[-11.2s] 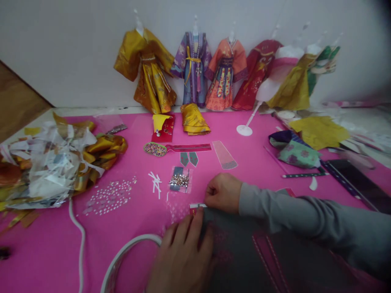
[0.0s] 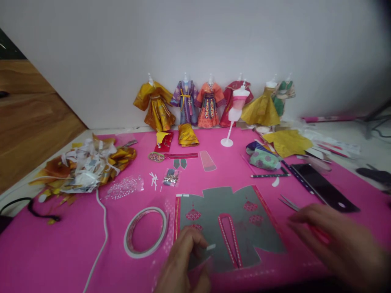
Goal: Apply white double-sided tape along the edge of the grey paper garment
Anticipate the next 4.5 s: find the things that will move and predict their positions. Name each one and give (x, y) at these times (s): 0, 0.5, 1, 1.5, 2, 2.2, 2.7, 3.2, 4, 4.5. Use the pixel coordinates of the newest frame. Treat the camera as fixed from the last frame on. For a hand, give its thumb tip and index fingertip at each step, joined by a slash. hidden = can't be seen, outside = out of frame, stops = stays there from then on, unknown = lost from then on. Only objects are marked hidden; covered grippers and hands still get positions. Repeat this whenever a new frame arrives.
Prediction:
small white tape strip: (211, 247) (207, 237) (208, 208) (195, 199) stops
right hand: (294, 226)/(289, 225) (212, 231)/(216, 240) (214, 206)/(214, 211) (201, 195)/(200, 199) (199, 195)/(199, 199) (199, 194)/(198, 199) (199, 193)/(199, 199) (199, 194)/(199, 199) (199, 194)/(199, 199) (198, 195)/(198, 195)

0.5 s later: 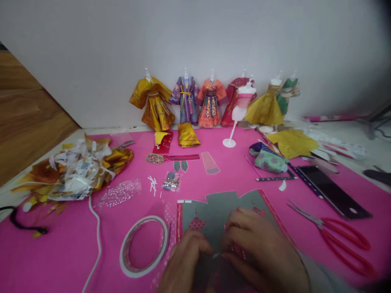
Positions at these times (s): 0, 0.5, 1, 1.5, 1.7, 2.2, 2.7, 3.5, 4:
small white tape strip: (216, 256) (214, 216) (198, 205) stops
right hand: (222, 249)/(227, 259) (220, 214)/(220, 219) (204, 201)/(203, 205) (203, 200)/(202, 205) (203, 200)/(202, 204) (203, 199)/(202, 205) (203, 199)/(202, 205) (203, 199)/(202, 204) (201, 201)/(201, 200)

